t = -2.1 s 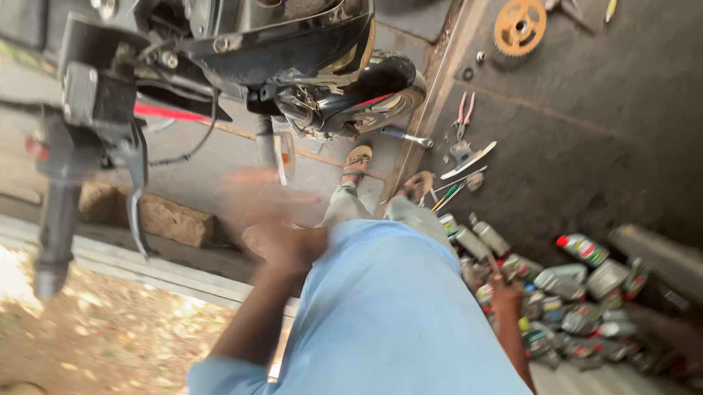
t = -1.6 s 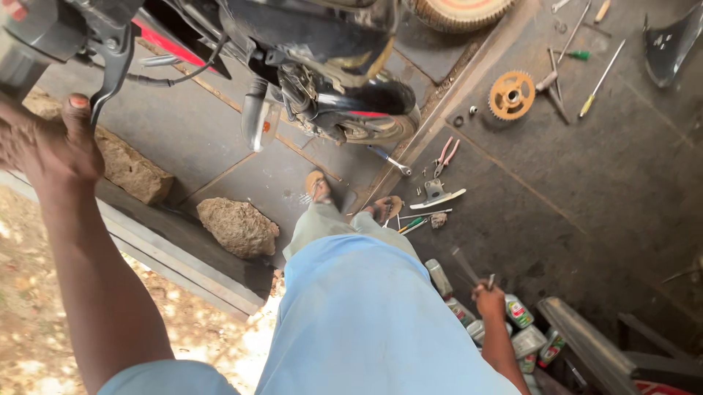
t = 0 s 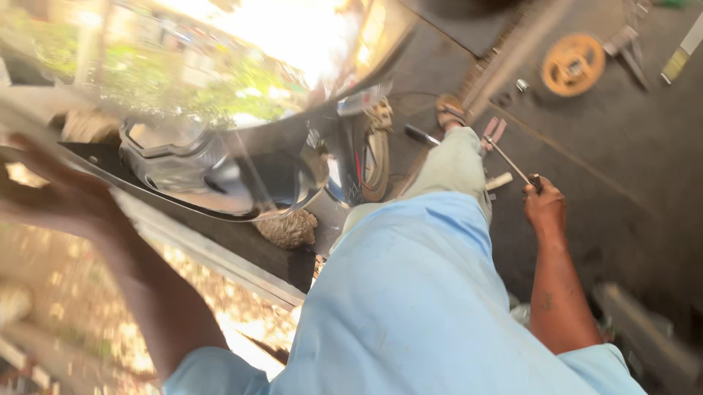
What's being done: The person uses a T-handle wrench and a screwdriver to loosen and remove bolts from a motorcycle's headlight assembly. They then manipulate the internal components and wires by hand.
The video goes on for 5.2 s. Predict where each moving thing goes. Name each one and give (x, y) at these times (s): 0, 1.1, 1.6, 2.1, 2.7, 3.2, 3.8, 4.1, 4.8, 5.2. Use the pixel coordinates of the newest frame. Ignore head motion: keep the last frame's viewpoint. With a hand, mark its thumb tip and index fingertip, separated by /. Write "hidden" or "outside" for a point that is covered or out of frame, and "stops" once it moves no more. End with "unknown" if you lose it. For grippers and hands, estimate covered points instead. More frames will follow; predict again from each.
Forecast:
metal T-handle socket wrench: (513, 166) (430, 183) (375, 184) (415, 190) (504, 105) (534, 109) (619, 163) (601, 154) (701, 170) (496, 160)
black motorcycle headlight and handlebar assembly: (225, 170) (250, 173) (249, 183) (258, 149) (265, 171) (276, 224) (326, 139) (363, 83) outside outside
left hand: (27, 142)/outside (273, 157)/(232, 130) (256, 141)/(194, 127) (282, 175)/(255, 162) (303, 209)/(274, 217) (295, 233)/(260, 247) (324, 164)/(299, 155) (349, 91)/(337, 72) (396, 98)/(384, 96) (511, 161)/(511, 164)
right hand: (530, 186)/(530, 178) (478, 198)/(465, 198) (403, 206)/(393, 192) (463, 214)/(445, 192) (526, 126)/(522, 124) (553, 128)/(550, 130) (619, 175)/(623, 179) (605, 174)/(607, 181) (688, 192)/(698, 183) (564, 219)/(562, 204)

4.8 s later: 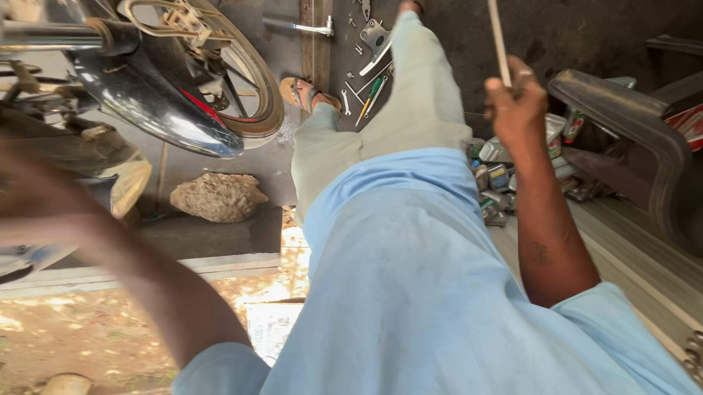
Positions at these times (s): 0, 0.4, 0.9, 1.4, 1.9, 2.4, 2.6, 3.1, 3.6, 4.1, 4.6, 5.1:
metal T-handle socket wrench: (501, 49) (291, 125) (336, 156) (326, 147) (168, 168) outside outside outside outside outside outside outside
screwdriver with green handle and yellow shaft: (370, 99) (370, 99) (361, 79) (403, 118) outside outside outside outside outside outside outside outside
left hand: (92, 137)/(80, 139) (308, 119)/(313, 118) (365, 158)/(369, 160) (345, 148)/(347, 148) (200, 151)/(200, 141) outside outside outside outside outside outside outside
right hand: (491, 86)/(503, 65) (388, 160)/(382, 142) (359, 64)/(374, 71) (412, 129)/(416, 125) outside outside outside outside outside outside outside outside

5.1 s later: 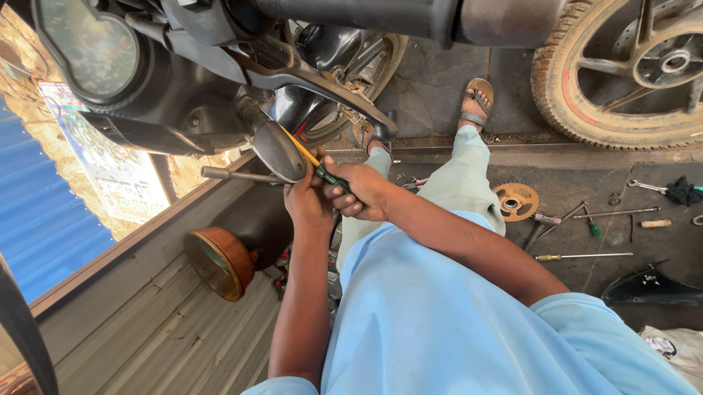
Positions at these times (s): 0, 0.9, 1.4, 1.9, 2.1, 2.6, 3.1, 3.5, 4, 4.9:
metal T-handle socket wrench: (272, 180) (262, 155) (271, 159) (279, 166) (274, 169) (273, 171) (279, 178) (276, 179) (279, 178) (282, 186)
screwdriver with green handle and yellow shaft: (314, 162) (318, 159) (327, 151) (327, 151) (321, 154) (323, 156) (330, 159) (331, 162) (332, 161) (336, 170)
left hand: (307, 164)/(313, 153) (290, 144)/(295, 135) (302, 148)/(306, 136) (313, 153)/(309, 139) (309, 151)/(306, 141) (310, 150)/(306, 135) (316, 153)/(309, 138) (316, 159)/(307, 145) (322, 161)/(312, 145) (329, 170)/(314, 151)
right hand: (329, 156)/(322, 183) (327, 164)/(317, 171) (336, 173)/(333, 141) (342, 195)/(349, 160) (350, 180)/(340, 173) (355, 189)/(349, 172) (354, 189)/(354, 164) (357, 195)/(359, 166) (365, 196)/(362, 166) (378, 189)/(365, 177)

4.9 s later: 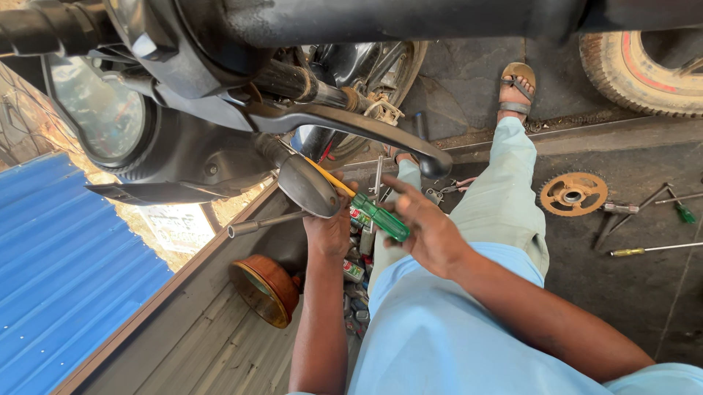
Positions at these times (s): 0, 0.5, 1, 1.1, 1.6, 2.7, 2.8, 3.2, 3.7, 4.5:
metal T-handle socket wrench: (302, 215) (305, 213) (309, 212) (315, 213) (319, 209) (316, 212) (318, 207) (320, 193) (335, 185) (347, 252)
screwdriver with green handle and yellow shaft: (353, 195) (354, 193) (356, 189) (356, 196) (372, 195) (371, 201) (372, 199) (386, 205) (393, 206) (353, 246)
black motorcycle headlight and handlebar assembly: (179, 153) (179, 153) (179, 153) (179, 153) (179, 153) (179, 153) (179, 153) (179, 153) (179, 153) (70, 85)
left hand: (346, 194)/(330, 176) (343, 193)/(334, 173) (349, 191)/(339, 175) (352, 189)/(341, 174) (354, 186)/(349, 170) (352, 195)/(349, 175) (354, 196)/(352, 177) (357, 187)/(359, 181) (368, 181)/(376, 182) (342, 225)/(352, 222)
right hand: (394, 212)/(382, 200) (384, 208)/(376, 202) (380, 223)/(378, 202) (384, 225)/(382, 200) (405, 216)/(389, 203) (325, 128)/(327, 128) (307, 125)/(320, 133) (322, 122)/(332, 127) (328, 122)/(327, 128) (335, 128)/(324, 121)

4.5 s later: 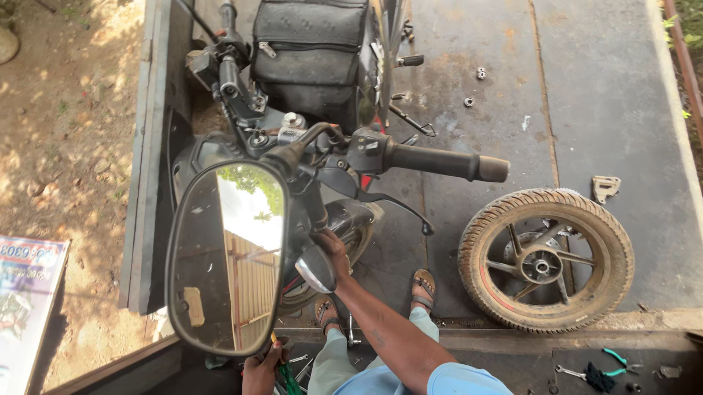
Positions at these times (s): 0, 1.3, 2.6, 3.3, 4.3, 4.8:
metal T-handle socket wrench: (275, 373) (264, 355) (268, 342) (236, 366) outside outside
screwdriver with green handle and yellow shaft: (282, 368) (290, 377) (285, 363) (258, 378) outside outside
black motorcycle headlight and handlebar assembly: (209, 162) (225, 199) (240, 252) (279, 353) stops
left hand: (279, 342)/(287, 342) (283, 352)/(291, 354) (281, 344)/(289, 347) (248, 352)/(258, 360) outside outside
right hand: (312, 245)/(306, 239) (328, 240)/(321, 236) (328, 276)/(330, 246) (350, 312)/(346, 305) (363, 326)/(365, 324) (363, 304)/(356, 299)

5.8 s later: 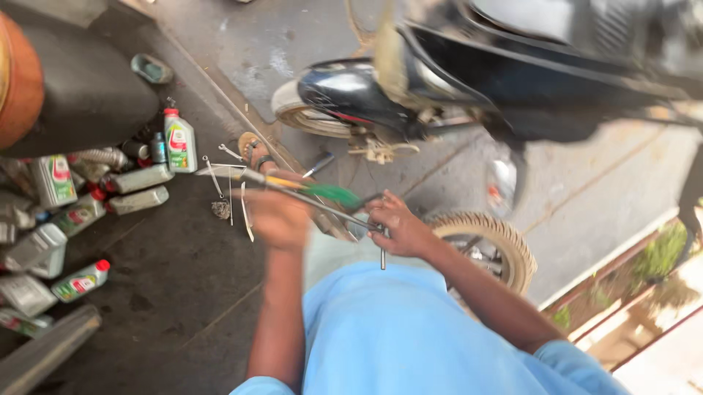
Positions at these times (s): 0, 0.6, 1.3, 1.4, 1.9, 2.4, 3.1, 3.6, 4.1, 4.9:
metal T-handle socket wrench: (319, 206) (465, 231) (461, 219) (473, 214) (480, 232) (472, 221) (503, 202) (493, 205) (509, 230) (471, 219)
screwdriver with green handle and yellow shaft: (306, 188) (202, 307) hidden hidden hidden hidden hidden hidden hidden hidden
left hand: (235, 199)/(263, 176) (193, 262)/(163, 270) (536, 156)/(499, 89) (559, 172)/(514, 106) unknown
right hand: (369, 238)/(365, 224) (455, 232)/(457, 228) (476, 255)/(469, 255) (482, 248)/(468, 233) (485, 257)/(474, 233) (476, 235)/(471, 252) (500, 246)/(480, 222) (486, 263)/(498, 222) (520, 274)/(540, 254) (523, 274)/(544, 269)

